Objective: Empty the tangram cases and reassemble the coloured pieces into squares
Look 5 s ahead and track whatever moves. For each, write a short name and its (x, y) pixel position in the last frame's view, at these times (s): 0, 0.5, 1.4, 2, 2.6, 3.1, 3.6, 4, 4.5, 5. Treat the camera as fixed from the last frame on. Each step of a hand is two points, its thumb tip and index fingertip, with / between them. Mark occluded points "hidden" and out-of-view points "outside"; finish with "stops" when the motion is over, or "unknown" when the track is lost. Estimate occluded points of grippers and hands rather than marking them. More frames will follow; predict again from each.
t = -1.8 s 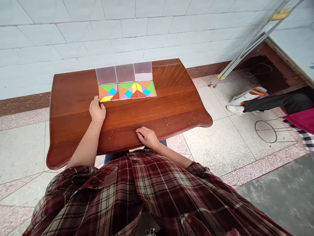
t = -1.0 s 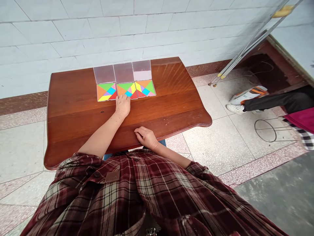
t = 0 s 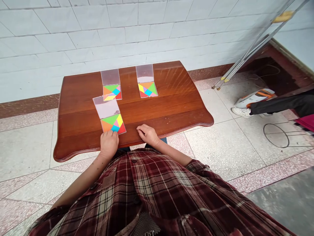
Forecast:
clear plastic tangram case: (110, 116) (90, 107) (92, 107) (92, 107) (92, 107) (92, 107) (92, 107) (92, 107) (95, 110) (121, 121)
clear plastic tangram case: (111, 85) (111, 85) (118, 84) (123, 83) (126, 86) stops
blue square tangram piece: (115, 128) hidden hidden (98, 121) (98, 121) (98, 121) (98, 121) (99, 123) (101, 124) (127, 134)
small pink triangle tangram piece: (116, 123) hidden hidden (99, 118) (99, 118) (99, 118) (99, 118) (101, 118) (103, 118) hidden
yellow parallelogram tangram piece: (120, 120) hidden hidden (103, 114) (103, 114) (103, 114) (103, 114) (103, 114) (106, 114) (129, 121)
large green triangle tangram piece: (111, 120) (106, 117) (94, 110) (94, 110) (94, 110) (94, 110) (94, 110) (94, 110) (97, 114) (122, 124)
large orange triangle tangram piece: (105, 127) (100, 124) (90, 118) (90, 118) (90, 118) (90, 118) (90, 118) (90, 118) (92, 122) (119, 132)
red triangle tangram piece: (122, 129) (105, 122) hidden hidden hidden (105, 124) (105, 124) (105, 124) (109, 123) hidden
small purple triangle tangram piece: (94, 128) (94, 128) (94, 128) (94, 128) (94, 128) (94, 128) (94, 128) (95, 128) (96, 129) (123, 140)
left hand: (117, 135)/(117, 137) (102, 108)/(103, 107) (114, 94)/(110, 87) (121, 94)/(117, 86) (122, 94)/(119, 88) (123, 96)/(120, 89) unknown
right hand: (139, 130)/(136, 131) (150, 113)/(147, 112) (152, 89)/(152, 89) (151, 88)/(149, 89) (156, 90)/(151, 90) (155, 89)/(151, 88) (154, 89)/(151, 87) (156, 107)/(152, 106) (147, 128)/(144, 128) (131, 132)/(126, 128)

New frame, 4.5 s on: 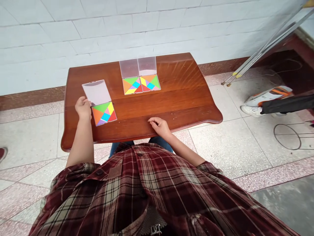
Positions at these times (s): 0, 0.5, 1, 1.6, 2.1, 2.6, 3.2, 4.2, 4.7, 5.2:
clear plastic tangram case: (100, 103) (125, 115) (125, 114) (126, 114) (127, 113) stops
blue square tangram piece: (105, 117) (131, 128) (130, 128) (131, 128) (159, 111) stops
small pink triangle tangram piece: (107, 111) hidden hidden hidden (135, 120) (135, 121) (137, 114) (157, 109) stops
yellow parallelogram tangram piece: (111, 108) (134, 115) (134, 117) (134, 117) (134, 117) (134, 117) (134, 117) (136, 111) (162, 106) (163, 109)
large green triangle tangram piece: (102, 108) (127, 118) (129, 116) stops
large orange triangle tangram piece: (97, 115) (123, 127) (126, 125) stops
red triangle tangram piece: (113, 117) hidden hidden hidden (141, 127) stops
small purple triangle tangram piece: (101, 123) (127, 133) stops
left hand: (88, 103)/(86, 99) (115, 110)/(115, 106) (116, 109)/(116, 106) (116, 109)/(116, 106) (117, 107)/(117, 105) stops
right hand: (151, 123)/(148, 123) (135, 126)/(130, 122) (131, 132)/(130, 125) (131, 131)/(131, 127) (160, 112)/(160, 109) (134, 121)/(136, 118) (141, 114)/(140, 113) (142, 115)/(140, 114) (164, 106)/(163, 105) (136, 118)/(132, 112)

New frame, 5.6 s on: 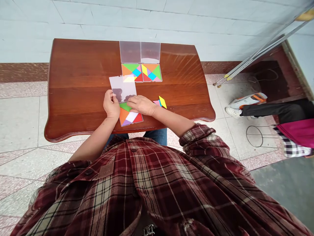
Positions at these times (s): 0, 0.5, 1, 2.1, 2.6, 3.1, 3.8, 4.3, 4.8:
large green triangle tangram piece: (126, 106) (129, 96) (172, 101) (172, 97) stops
large orange triangle tangram piece: (123, 115) (123, 115) (123, 115) (149, 100) (174, 100) stops
right hand: (130, 110)/(126, 106) (135, 96)/(133, 96) (175, 100)/(176, 97) (147, 99)/(151, 102) (176, 96)/(177, 99) (142, 113)/(140, 109) (145, 113)/(139, 110) (143, 116)/(140, 114) (143, 117)/(140, 113)

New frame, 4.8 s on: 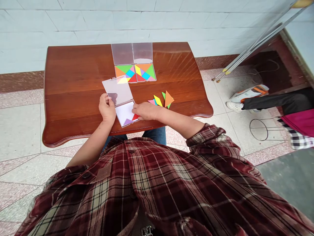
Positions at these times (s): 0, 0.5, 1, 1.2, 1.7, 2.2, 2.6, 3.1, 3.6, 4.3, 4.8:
large orange triangle tangram piece: (169, 99) (169, 99) (169, 99) (169, 99) (169, 99) (169, 99) (169, 99) (169, 99) (168, 97) (139, 105) (128, 118)
red triangle tangram piece: (135, 117) (128, 111) (131, 106) (129, 106) (131, 105) stops
small purple triangle tangram piece: (128, 122) (128, 122) (128, 122) (128, 122) (125, 124) (126, 123) (126, 118) (145, 104) (147, 106) stops
right hand: (139, 118)/(136, 114) (131, 108)/(132, 110) (135, 103)/(132, 102) (132, 108)/(132, 104) (127, 119)/(128, 115) (127, 122)/(125, 118) (128, 117)/(128, 118) (146, 104)/(145, 105) (165, 99)/(171, 96) (143, 106)/(141, 106) (131, 116)/(129, 117)

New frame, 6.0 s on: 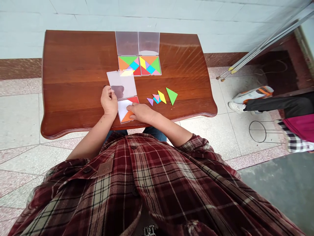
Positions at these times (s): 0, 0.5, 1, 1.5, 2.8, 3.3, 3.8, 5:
large green triangle tangram piece: (172, 96) (172, 96) (172, 94) (172, 97) (119, 111) (122, 112) stops
left hand: (113, 91)/(112, 89) (112, 91)/(112, 89) (112, 92)/(111, 89) (111, 91)/(110, 89) (112, 93)/(111, 90) (115, 109)/(116, 105) (125, 121)/(121, 109) (130, 123)/(129, 110)
right hand: (131, 116)/(129, 111) (133, 114)/(130, 110) (165, 97)/(174, 92) (171, 97)/(177, 96) (126, 108)/(127, 107) (131, 109)/(127, 110) (131, 109)/(127, 110) (162, 98)/(162, 93)

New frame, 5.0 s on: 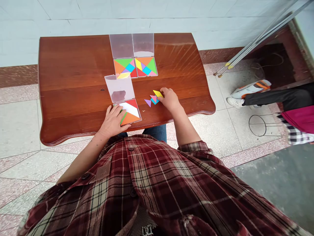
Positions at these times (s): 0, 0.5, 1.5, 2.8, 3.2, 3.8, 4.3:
yellow parallelogram tangram piece: (158, 94) (160, 97) (163, 100) (133, 112) (131, 111) stops
left hand: (129, 125)/(127, 112) (129, 125)/(127, 113) (116, 112)/(112, 105) (116, 113)/(115, 108) stops
right hand: (159, 98)/(160, 93) (161, 99)/(161, 96) (162, 102)/(164, 100) (137, 112)/(135, 111) (137, 114)/(136, 113) (131, 115)/(135, 113) (134, 111)/(130, 109)

